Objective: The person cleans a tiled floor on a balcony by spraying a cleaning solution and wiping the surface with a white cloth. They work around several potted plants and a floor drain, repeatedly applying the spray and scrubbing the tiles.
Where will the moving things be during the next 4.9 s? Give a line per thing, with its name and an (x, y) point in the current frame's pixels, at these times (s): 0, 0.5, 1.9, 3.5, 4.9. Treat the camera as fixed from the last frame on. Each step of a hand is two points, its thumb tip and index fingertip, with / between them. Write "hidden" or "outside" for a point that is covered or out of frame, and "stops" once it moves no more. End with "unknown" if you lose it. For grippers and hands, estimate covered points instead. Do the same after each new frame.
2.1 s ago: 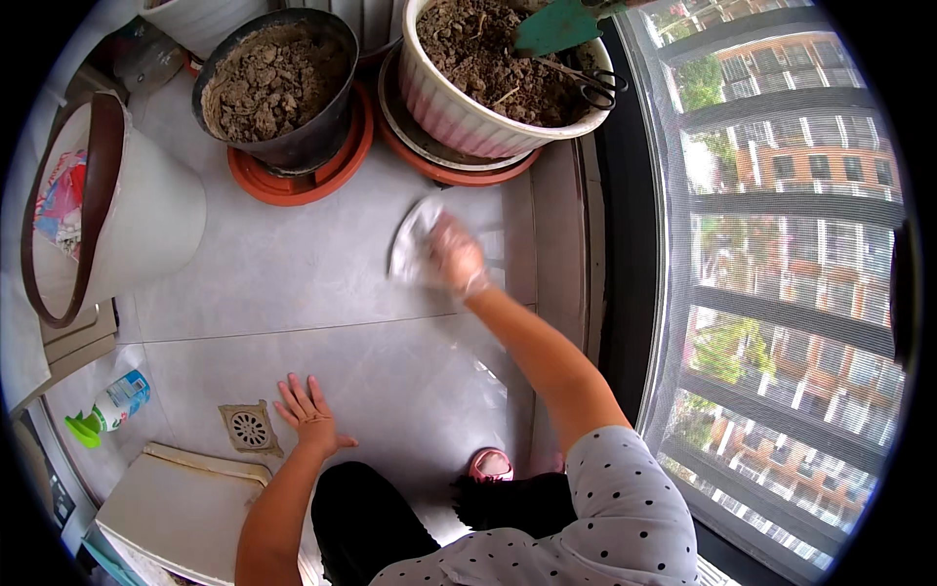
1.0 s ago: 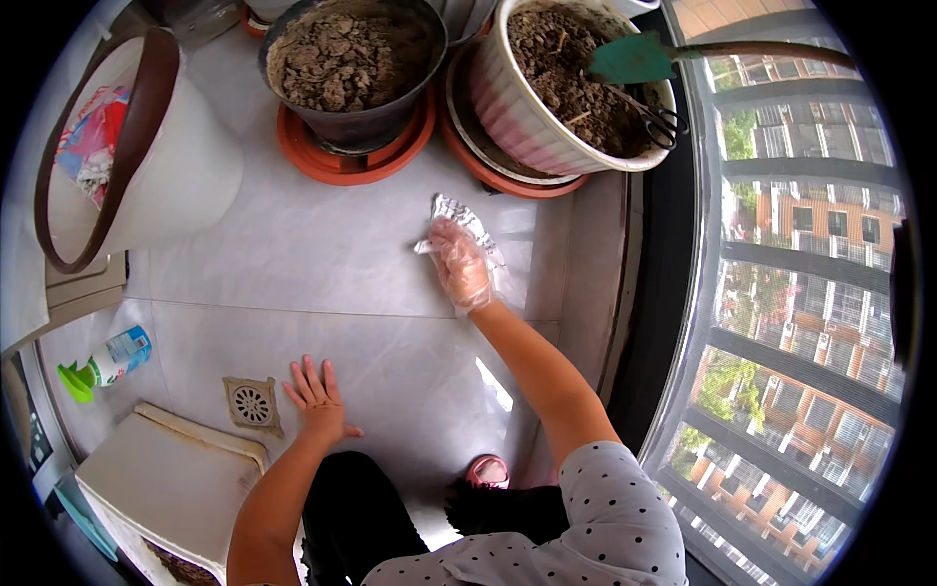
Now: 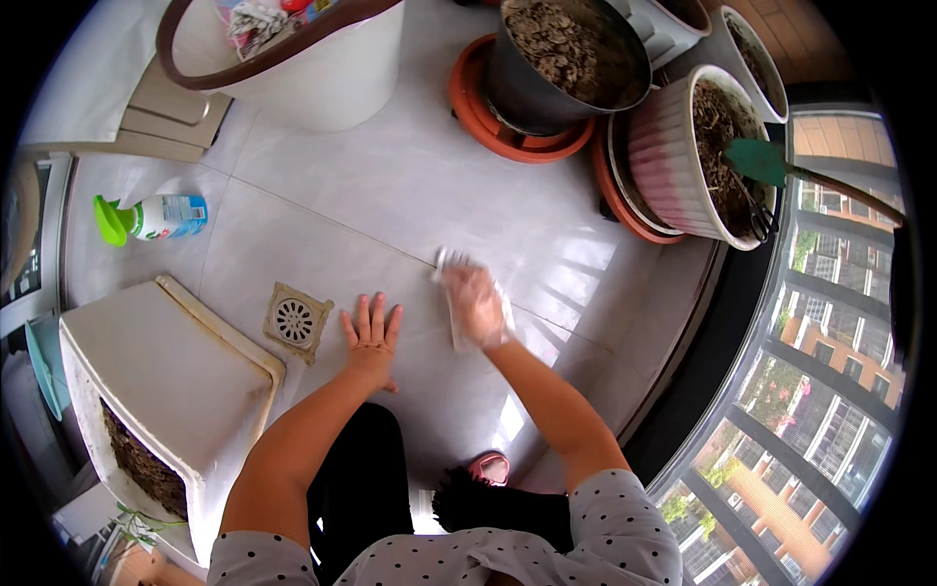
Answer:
white cleaning cloth: (466, 297) (482, 297) (455, 303) (499, 252) (375, 229)
left hand: (396, 391)/(391, 308) (471, 457)/(474, 448) (370, 468)/(369, 453) unknown
right hand: (450, 290)/(443, 277) (478, 290)/(477, 276) (444, 302)/(437, 293) (470, 253)/(463, 235) (362, 225)/(362, 213)

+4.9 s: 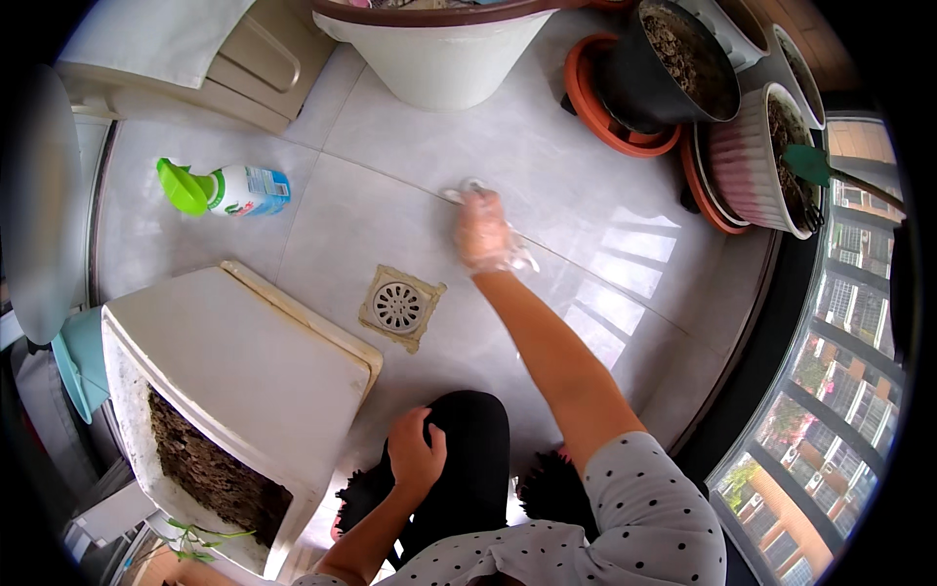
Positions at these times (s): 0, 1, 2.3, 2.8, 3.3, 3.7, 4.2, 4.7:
white cleaning cloth: (483, 212) (512, 197) (380, 180) (432, 207) (401, 171) (396, 175) (362, 279) (362, 279)
spray bottle with green nozzle: (231, 190) (231, 190) (231, 190) (231, 190) (231, 190) (231, 190) (231, 190) (266, 174)
left hand: (434, 427)/(428, 411) (435, 424)/(430, 411) (431, 395)/(415, 398) (427, 395)/(410, 394) (435, 396)/(419, 395) (432, 393)/(416, 394) (414, 388)/(410, 390) (415, 384)/(406, 386)
right hand: (470, 208)/(470, 196) (488, 177)/(494, 176) (365, 190)/(365, 174) (407, 220)/(396, 209) (392, 186)/(375, 174) (382, 169)/(371, 156) (343, 281)/(334, 252) (239, 175)/(233, 137)

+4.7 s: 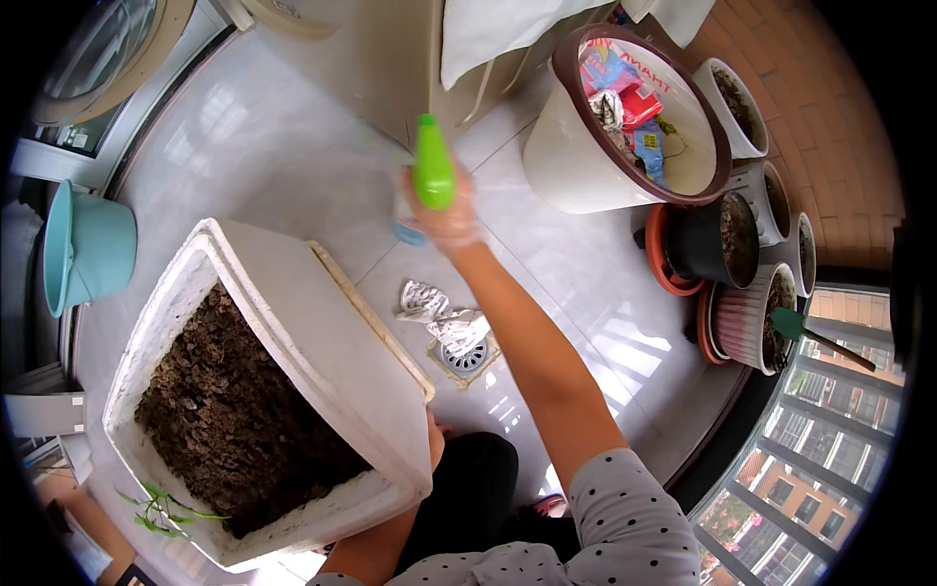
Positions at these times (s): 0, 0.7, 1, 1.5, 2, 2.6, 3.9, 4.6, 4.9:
white cleaning cloth: (444, 318) (444, 318) (444, 318) (444, 318) (444, 318) (444, 318) (444, 318) (528, 389) (639, 408)
spray bottle with green nozzle: (425, 190) (521, 341) (526, 353) (576, 404) (583, 404) (567, 449) (345, 167) (351, 173) (351, 173)
left hand: (432, 418)/(421, 418) (419, 407)/(422, 408) (412, 405)/(419, 403) (431, 420)/(416, 417) (425, 420)/(409, 414) stops
right hand: (404, 177)/(419, 142) (502, 317)/(511, 285) (511, 335)/(521, 299) (576, 383)/(594, 358) (583, 377)/(600, 354) (591, 423)/(604, 418) (319, 166)/(334, 128) (523, 382)/(519, 367) (633, 400)/(641, 392)

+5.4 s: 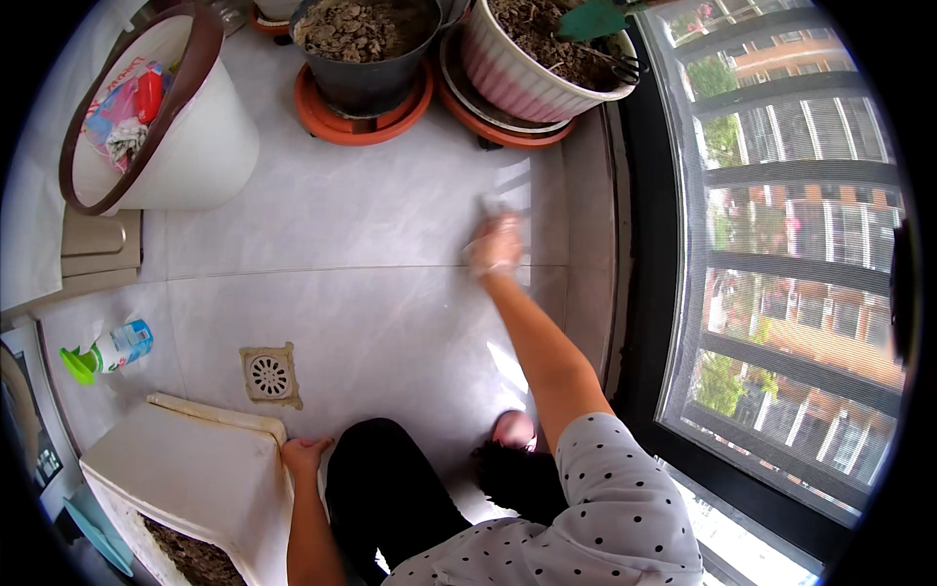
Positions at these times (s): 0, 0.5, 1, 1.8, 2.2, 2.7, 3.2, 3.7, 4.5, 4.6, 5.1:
white cleaning cloth: (490, 234) (435, 244) (422, 318) (453, 335) (460, 260) (351, 277) (532, 308) (330, 312) (354, 305) (376, 295) (363, 237)
right hand: (482, 231)/(487, 224) (441, 254)/(441, 244) (427, 324)/(419, 310) (452, 339)/(450, 331) (443, 279)/(442, 266) (362, 285)/(359, 275) (518, 279)/(510, 274) (354, 309)/(343, 294) (356, 269)/(351, 262) (377, 248)/(371, 237) (362, 214)/(365, 209)

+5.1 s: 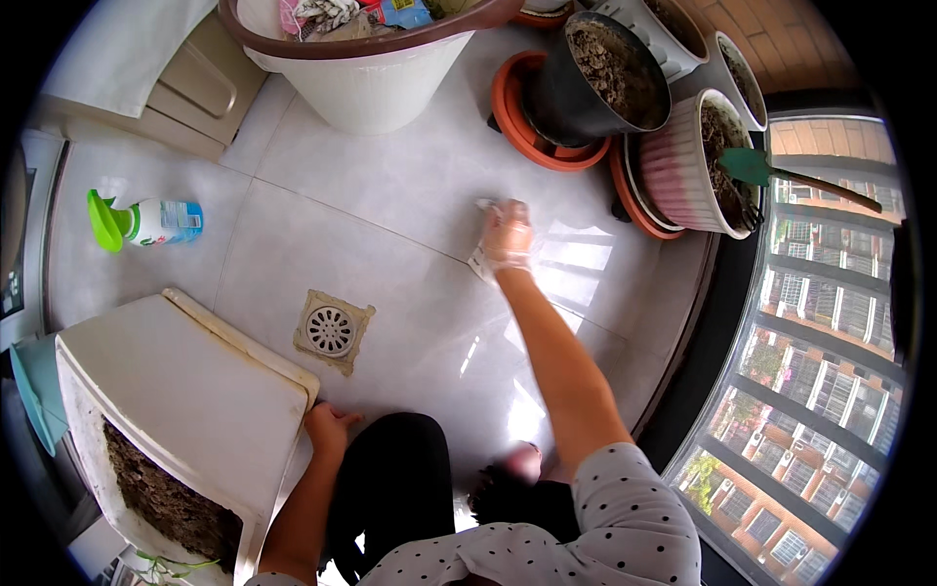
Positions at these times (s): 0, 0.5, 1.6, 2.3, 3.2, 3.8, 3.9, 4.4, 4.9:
white cleaning cloth: (488, 242) (422, 264) (414, 239) (332, 257) (326, 250) (331, 245) (328, 248) (335, 245) (322, 221)
left hand: (359, 417)/(339, 422) (350, 420)/(330, 424) (362, 419)/(340, 423) (364, 408)/(348, 413) (355, 409)/(351, 412) (349, 419)/(344, 410) (352, 419)/(347, 414) (335, 415)/(338, 410) (333, 409)/(343, 407)
right hand: (486, 218)/(491, 215) (439, 253)/(440, 249) (410, 244)/(403, 230) (335, 221)/(334, 206) (311, 220)/(305, 209) (324, 212)/(316, 200) (322, 215)/(314, 207) (324, 216)/(311, 208) (312, 204)/(300, 200)

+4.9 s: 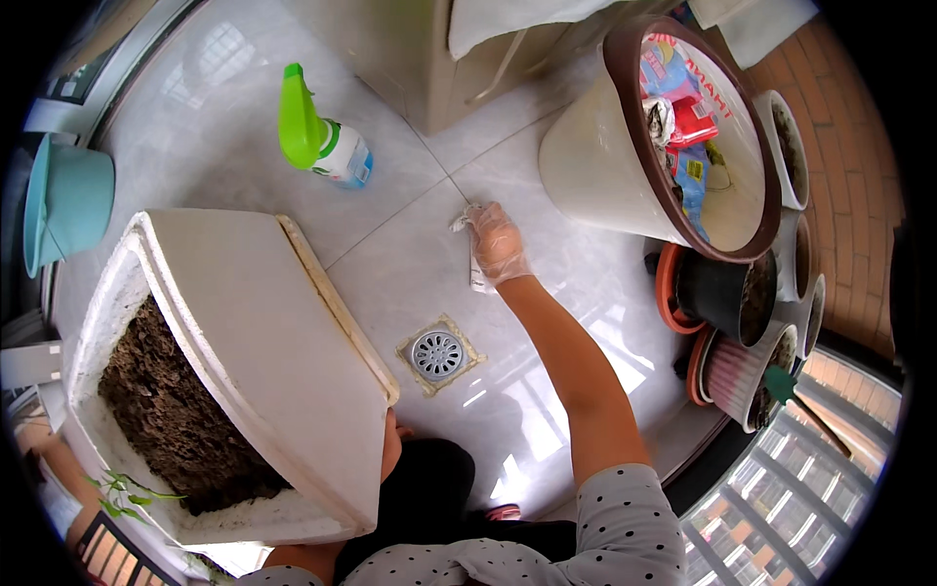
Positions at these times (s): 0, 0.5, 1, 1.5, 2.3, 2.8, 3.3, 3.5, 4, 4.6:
white cleaning cloth: (477, 252) (485, 283) (426, 279) (484, 335) (528, 456) (519, 558) (473, 525) (466, 520) (448, 484) (411, 540)
left hand: (387, 413)/(392, 413) (386, 413)/(391, 414) (388, 414)/(390, 411) (393, 417)/(379, 414) outside outside outside outside outside outside
right hand: (477, 231)/(467, 219) (484, 250)/(479, 238) (420, 286)/(407, 268) (443, 350)/(432, 347) (539, 452)/(543, 435) (536, 555)/(542, 543) (488, 510)/(490, 506) (482, 505)/(484, 499) (445, 478)/(438, 472) (415, 542)/(413, 534)

